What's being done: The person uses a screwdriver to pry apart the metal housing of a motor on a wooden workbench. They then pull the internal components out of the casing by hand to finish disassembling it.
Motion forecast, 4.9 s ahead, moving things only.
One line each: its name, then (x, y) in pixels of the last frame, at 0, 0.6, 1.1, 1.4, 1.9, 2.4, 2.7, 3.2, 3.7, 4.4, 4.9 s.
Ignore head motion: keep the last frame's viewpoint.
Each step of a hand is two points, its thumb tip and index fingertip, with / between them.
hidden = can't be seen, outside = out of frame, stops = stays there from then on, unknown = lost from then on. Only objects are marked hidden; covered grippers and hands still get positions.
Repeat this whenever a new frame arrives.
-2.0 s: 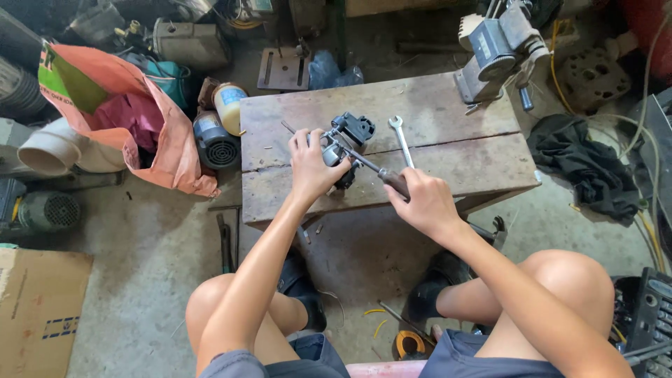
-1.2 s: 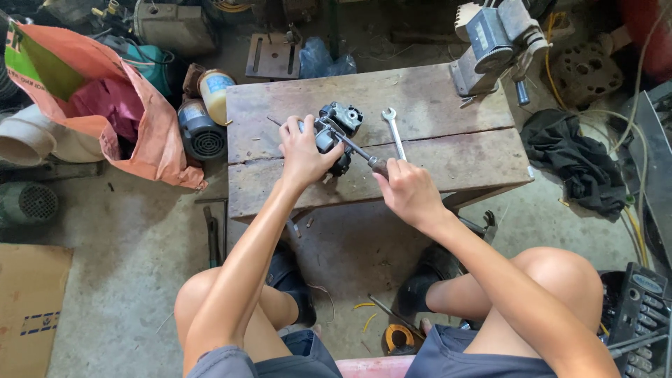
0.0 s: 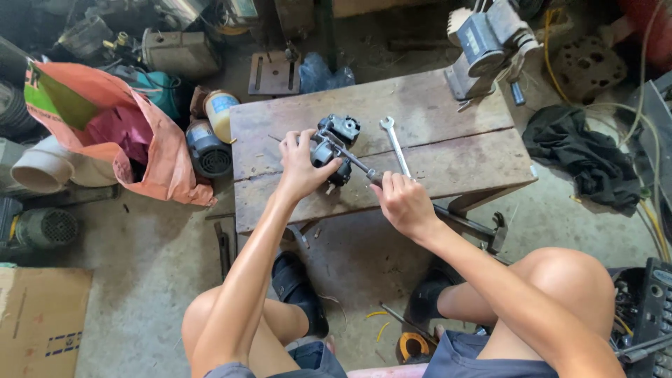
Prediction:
wooden-handled screwdriver: (370, 172) (375, 173) (384, 161) (382, 152) (376, 155) stops
left hand: (338, 163)/(316, 132) (340, 169)/(320, 135) (337, 166)/(317, 127) (342, 166)/(320, 128) (352, 162)/(340, 130) (431, 133)/(433, 121) (446, 109)/(448, 102) (453, 117)/(458, 108) (452, 126)/(459, 106) (373, 128)/(377, 119) (352, 160)/(345, 135)
right hand: (374, 189)/(387, 184) (380, 176)/(389, 191) (387, 171)/(398, 177) (380, 166)/(390, 163) (372, 174)/(387, 160) (426, 141)/(430, 142) (452, 118)/(453, 112) (471, 126)/(462, 109) (468, 125)/(464, 118) (440, 132)/(437, 114) (354, 151)/(346, 127)

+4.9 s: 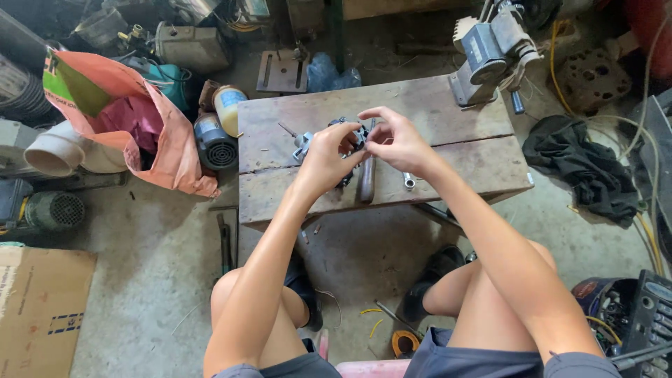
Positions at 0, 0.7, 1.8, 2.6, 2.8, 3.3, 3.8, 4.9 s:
small metal electric motor with black switch box: (341, 150) (330, 147) (324, 152) stops
left hand: (367, 154)/(360, 127) (314, 157)/(314, 134) (313, 169)/(307, 151) (311, 168)/(306, 151) (312, 168)/(308, 151) (310, 167)/(310, 149) (311, 163)/(298, 152) (306, 140)/(309, 145)
right hand: (369, 144)/(361, 118) (347, 160)/(348, 133) (319, 170)/(331, 132) (315, 168)/(331, 133) (315, 167)/(330, 135) (315, 167)/(331, 130) stops

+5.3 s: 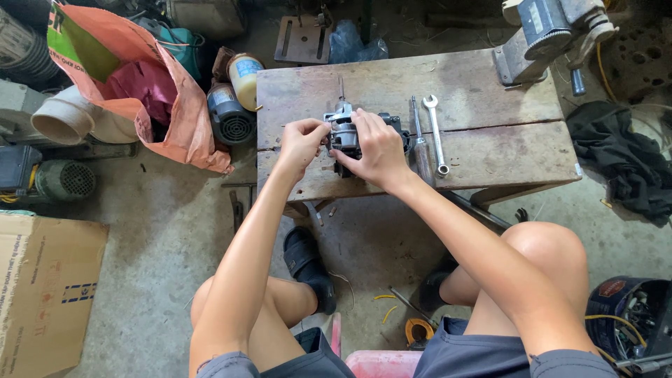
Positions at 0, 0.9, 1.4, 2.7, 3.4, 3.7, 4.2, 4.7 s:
small metal electric motor with black switch box: (345, 134) (362, 136) (362, 136) (350, 137) (358, 115) (363, 107) stops
wooden-handled screwdriver: (420, 141) (420, 141) (433, 142) (426, 119) (419, 124) (431, 120) (419, 127) (409, 131)
left hand: (328, 125)/(331, 129) (378, 125)/(378, 121) (407, 146)/(413, 135) (336, 165)/(334, 113) (354, 128)/(333, 102) (361, 118)/(338, 95) (362, 123)/(337, 93) (361, 126)/(336, 94)
right hand: (334, 152)/(356, 114) (409, 133)/(412, 125) (411, 152)/(431, 147) (421, 134)/(426, 125) (411, 150)/(422, 132) (426, 146)/(434, 124) (425, 152)/(424, 127) (417, 154)/(417, 130)

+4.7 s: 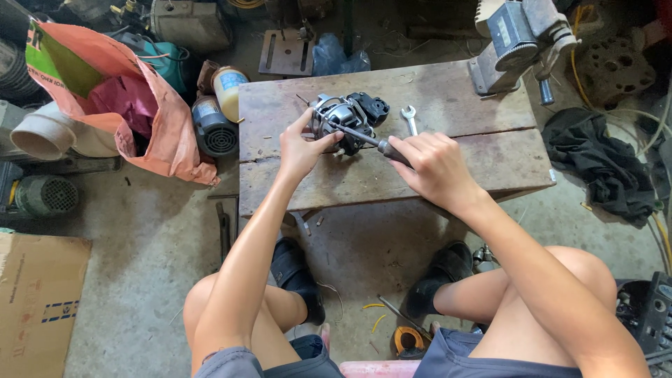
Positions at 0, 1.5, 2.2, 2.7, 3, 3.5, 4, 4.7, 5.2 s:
wooden-handled screwdriver: (380, 145) (368, 161) (369, 174) (367, 167) (364, 172) stops
left hand: (340, 136)/(315, 105) (337, 143)/(307, 110) (346, 156)/(357, 165) (354, 150)/(359, 157) (351, 151)/(359, 157) (348, 146)/(355, 155) (349, 146)/(355, 157) (345, 145)/(351, 155) (343, 144)/(349, 154)
right hand: (395, 164)/(393, 141) (378, 178)/(387, 168) (372, 188)/(381, 182) (380, 195)/(393, 174) (372, 194)/(380, 181) (369, 197)/(380, 179) (368, 205)/(377, 186) (372, 207)/(384, 187) (373, 202)/(388, 192)

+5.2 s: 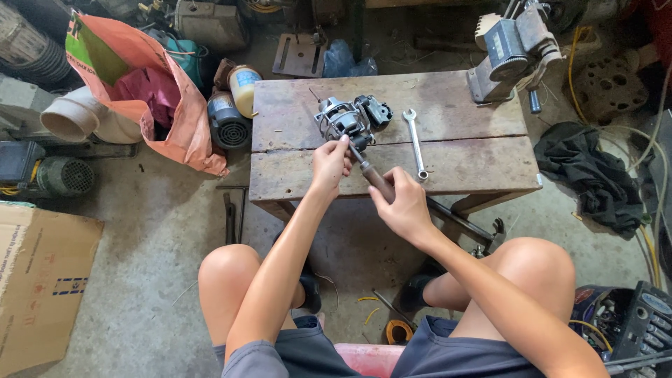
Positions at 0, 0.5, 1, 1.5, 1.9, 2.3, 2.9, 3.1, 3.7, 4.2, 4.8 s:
right hand: (370, 189)/(385, 182) (369, 186)/(377, 186) (366, 190)/(375, 183) (367, 190)/(370, 195) (366, 189)/(374, 192) (364, 197)/(378, 189) (365, 193)/(376, 193) (369, 185)/(367, 201) (375, 182)/(370, 199) (373, 188)/(372, 191) (372, 190)/(370, 198)

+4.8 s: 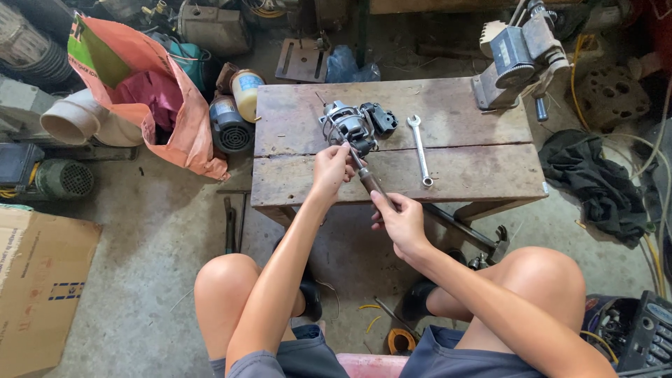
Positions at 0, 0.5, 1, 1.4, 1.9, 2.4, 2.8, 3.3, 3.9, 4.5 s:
small metal electric motor with black switch box: (346, 125) (346, 125) (346, 125) (352, 124) (351, 130) (351, 134) (348, 145) stops
wooden-handled screwdriver: (362, 171) (365, 171) (361, 169) (368, 166) (375, 169) (379, 170) (375, 186) (379, 178) (383, 162) (384, 165)
left hand: (347, 143)/(356, 153) (356, 144)/(353, 156) (327, 136)/(321, 141) (342, 151)/(322, 112) (333, 142)/(327, 121) (338, 149)/(324, 125) (332, 160)/(323, 136) (333, 159)/(325, 135) (337, 155)/(326, 135) (336, 153)/(327, 137)
right hand: (374, 195)/(373, 203) (368, 199)/(381, 194) (370, 192)/(370, 206) (373, 193)/(389, 188) (383, 190)/(396, 176) (388, 186)/(398, 184) (395, 188)/(388, 214) (398, 197)/(415, 180) (420, 184)/(414, 168) (414, 191)/(415, 167)

